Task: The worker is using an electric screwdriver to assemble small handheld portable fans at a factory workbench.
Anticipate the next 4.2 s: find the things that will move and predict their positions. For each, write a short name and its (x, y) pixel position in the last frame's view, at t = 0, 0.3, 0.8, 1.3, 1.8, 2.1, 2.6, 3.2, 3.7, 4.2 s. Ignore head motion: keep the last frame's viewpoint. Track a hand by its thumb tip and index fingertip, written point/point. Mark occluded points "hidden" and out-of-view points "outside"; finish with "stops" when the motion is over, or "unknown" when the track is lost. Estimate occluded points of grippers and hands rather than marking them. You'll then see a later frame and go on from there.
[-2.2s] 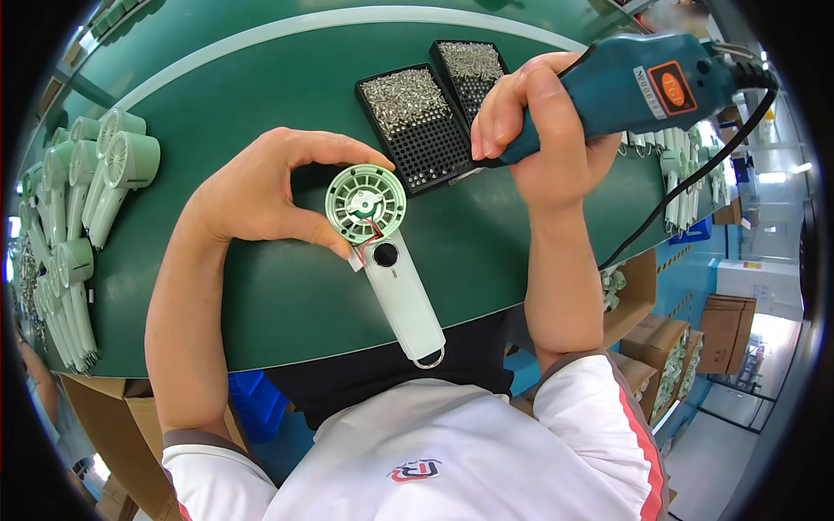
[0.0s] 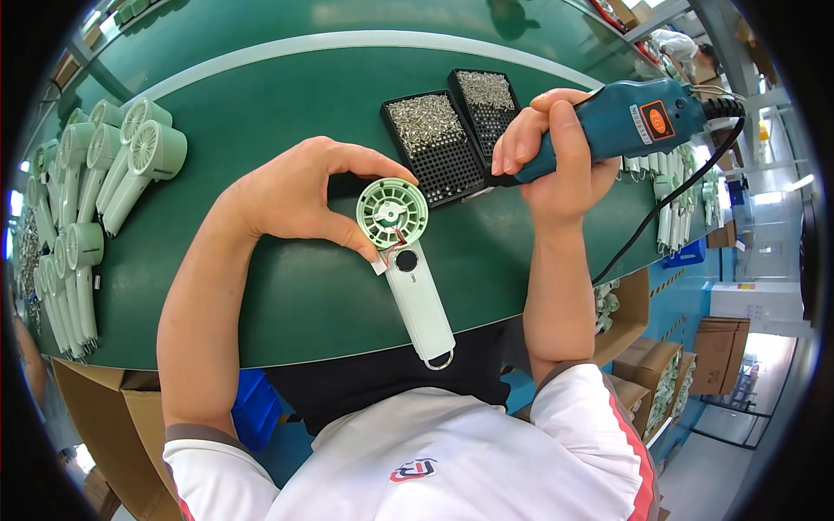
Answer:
teal electric screwdriver: (606, 126) (608, 128) (604, 129) (609, 141) (597, 136) (594, 132) (598, 130) (575, 92) (503, 73) (465, 56)
right hand: (560, 104)/(536, 95) (568, 107)/(540, 95) (560, 110)/(536, 100) (591, 117)/(561, 99) (564, 102)/(539, 99) (553, 102)/(529, 99) (570, 103)/(528, 87) (611, 50)/(482, 7) (426, 55)/(391, 58) (353, 83)/(356, 100)

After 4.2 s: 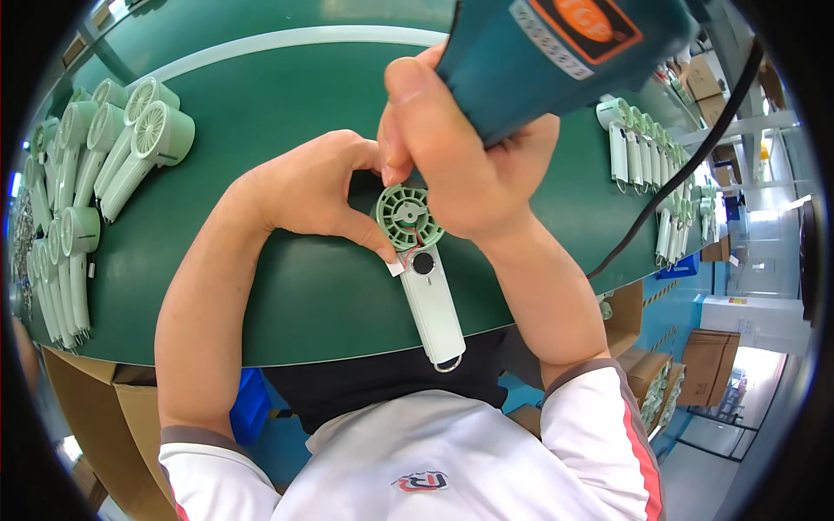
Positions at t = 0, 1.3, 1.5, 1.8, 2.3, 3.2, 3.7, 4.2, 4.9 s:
mint green handheld fan: (424, 270) (423, 254) (432, 252) (440, 236) (460, 230) (660, 227) (655, 216) (664, 221) hidden
teal electric screwdriver: (515, 65) (578, 194) (572, 195) (581, 214) stops
mint green handheld fan: (138, 163) (138, 163) (138, 163) (138, 163) (138, 163) (138, 163) (138, 163) (138, 162) (274, 163)
left hand: (387, 258)/(389, 199) (386, 238)/(427, 175) (394, 236)/(428, 173) (416, 211)/(416, 166) (418, 154)/(413, 159) (357, 116)/(397, 129) (420, 170)/(422, 166) (146, 175)/(135, 157) (281, 159)/(274, 180)
right hand: (396, 77)/(396, 96) (565, 203)/(584, 198) (558, 210)/(586, 198) (560, 230)/(583, 204) (488, 273)/(496, 229) (649, 248)/(664, 248) (644, 226)/(655, 228) (665, 236)/(676, 234) (396, 282)/(385, 249)

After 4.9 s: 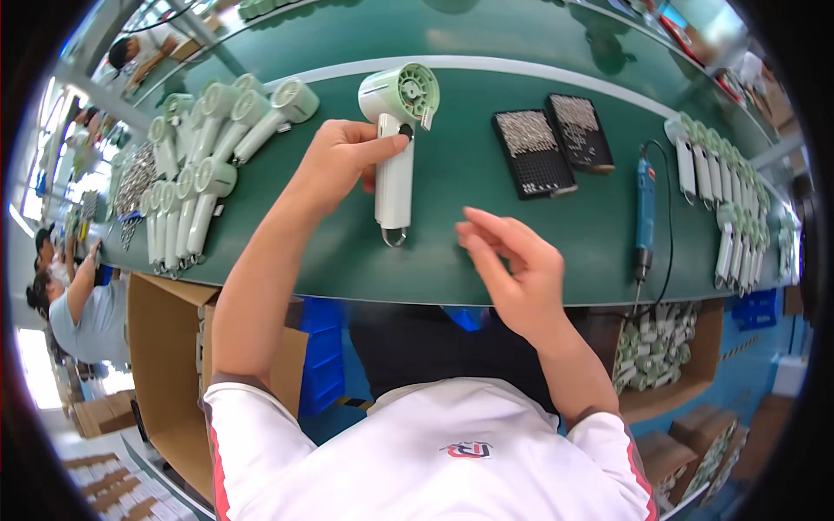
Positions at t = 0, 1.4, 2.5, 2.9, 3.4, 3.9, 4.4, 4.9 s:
mint green handheld fan: (396, 146) (467, 133) (439, 140) stops
black perforated screw tray: (534, 154) (534, 154) (533, 168) (553, 191) (551, 219) (558, 231) (553, 234) (550, 242)
left hand: (402, 143)/(394, 161) (492, 159)/(478, 171) (452, 168)/(424, 162) (444, 163)/(396, 140) (530, 184)/(537, 203) (538, 206)/(546, 225) (536, 212)/(545, 228) (544, 224)/(552, 236)
right hand: (479, 243)/(472, 214) (654, 212)/(662, 208) (525, 221)/(580, 181) (537, 249)/(602, 211) (535, 294)/(605, 246) (551, 301)/(608, 259) (547, 303)/(601, 259) (592, 290)/(596, 277)

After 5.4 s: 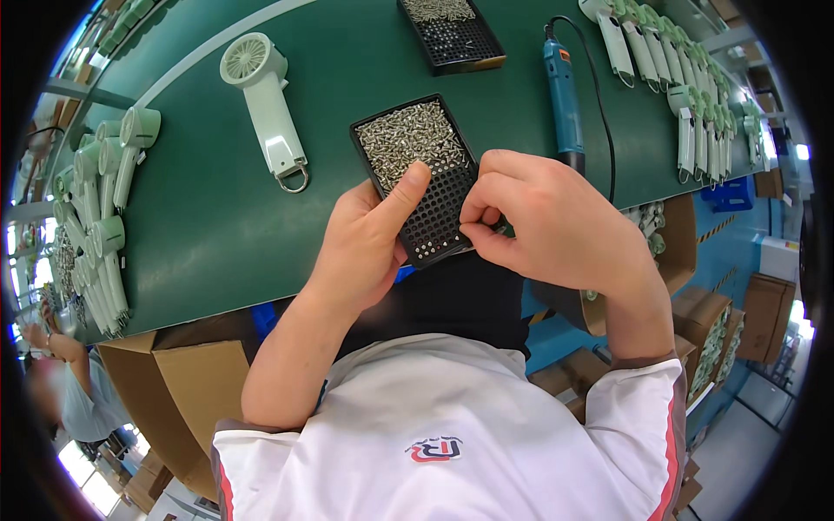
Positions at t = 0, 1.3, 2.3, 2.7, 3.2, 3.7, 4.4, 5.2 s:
teal electric screwdriver: (564, 109) (564, 109) (564, 109) (564, 109) (564, 109) (566, 106) (611, 127) (680, 237)
black perforated screw tray: (420, 177) (407, 133) (392, 127) stops
small silver screw: hidden hidden hidden (430, 150) (436, 246) (432, 261) (445, 248) (438, 250)
left hand: (412, 159)/(441, 162) (405, 103)/(425, 118) (359, 183)/(351, 169) (351, 190)/(351, 170) (425, 258)/(440, 234) (411, 255)/(418, 258) (427, 250)/(411, 220) (429, 256)/(419, 230)
right hand: (479, 224)/(486, 215) (469, 147)/(470, 127) (437, 163)/(439, 153) (449, 150)/(454, 145) (447, 249)/(452, 235) (554, 115)/(585, 99) (600, 105)/(577, 78) (788, 328)/(750, 74)

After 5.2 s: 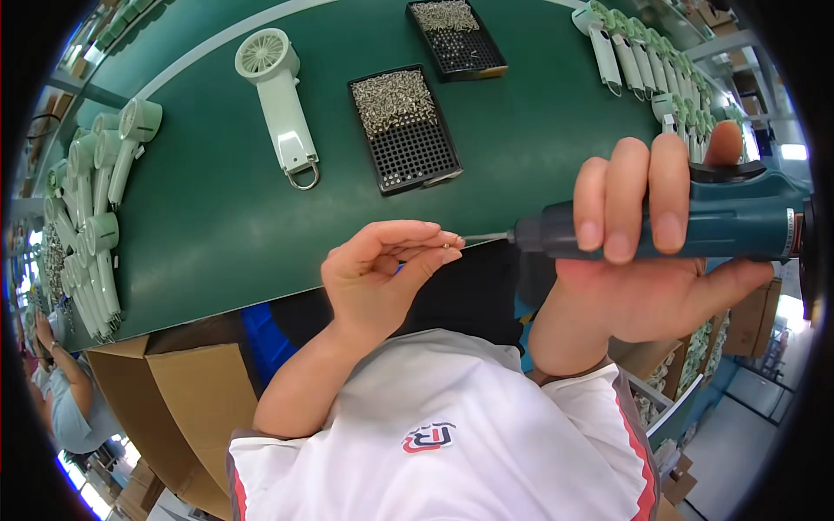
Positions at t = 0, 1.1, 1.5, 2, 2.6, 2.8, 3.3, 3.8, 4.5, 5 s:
teal electric screwdriver: (671, 221) (646, 216) (631, 211) (621, 191) (639, 185) (640, 135) (330, 3) (285, 55) (254, 54) (193, 73)
mint green handheld fan: (278, 100) (278, 100) (278, 100) (278, 100) (278, 100) (278, 100) (293, 95) (304, 105) stops
small silver screw: (448, 246) (455, 252) (446, 249) (463, 242) (467, 227) (411, 174) (248, 153) (231, 153) (233, 156) hidden
left hand: (439, 252)/(431, 227) (442, 261)/(437, 237) (445, 263)/(434, 228) (454, 261)/(448, 220) (301, 179)/(288, 158) (266, 107)/(256, 124) (322, 107)/(316, 122) (330, 112)/(335, 127) stops
right hand: (769, 290)/(728, 92) (755, 271)/(673, 71) (735, 253)/(670, 119) (702, 186)/(660, 128) (716, 165)/(686, 114) (744, 120)/(693, 31) outside outside (308, 17)/(258, 18) (241, 87)/(265, 81)

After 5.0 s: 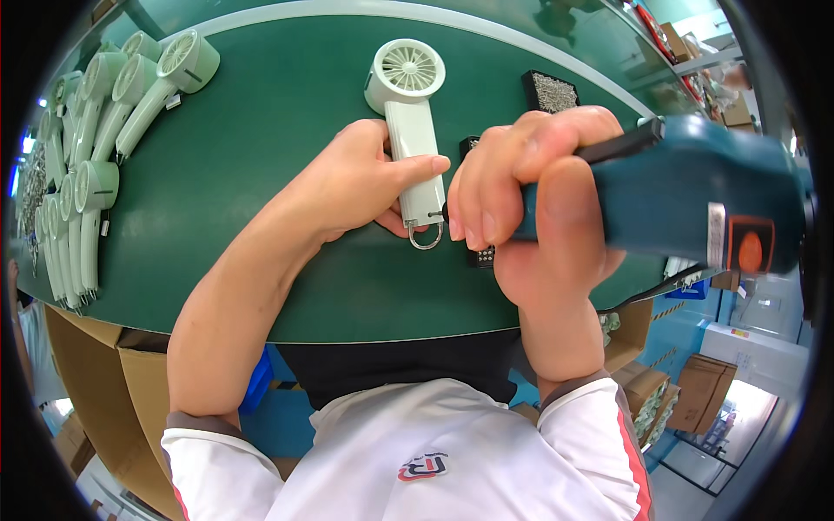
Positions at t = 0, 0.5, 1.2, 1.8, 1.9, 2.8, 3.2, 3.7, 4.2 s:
teal electric screwdriver: (632, 198) (706, 249) (618, 218) (632, 225) stops
mint green handheld fan: (410, 134) (412, 131) (406, 127) (419, 115) (421, 118) (400, 229) (416, 243) (577, 229) (470, 222)
black perforated screw tray: (477, 195) (477, 195) (477, 195) (477, 195) (507, 192) (500, 203) stops
left hand: (445, 160)/(427, 169) (444, 171)/(416, 158) (417, 167)/(399, 149) (451, 149)/(422, 145) (459, 152)/(418, 148) (351, 206)/(428, 119) (381, 222)/(451, 149) (424, 223)/(471, 177) (367, 181)/(445, 135)
right hand: (555, 182)/(512, 151) (755, 230)/(730, 160) (600, 217)/(628, 218) (494, 240)/(533, 200) (434, 231)/(471, 183) (456, 285)/(420, 294) (484, 281)/(481, 257) (783, 167)/(777, 144) (535, 142)/(471, 101)

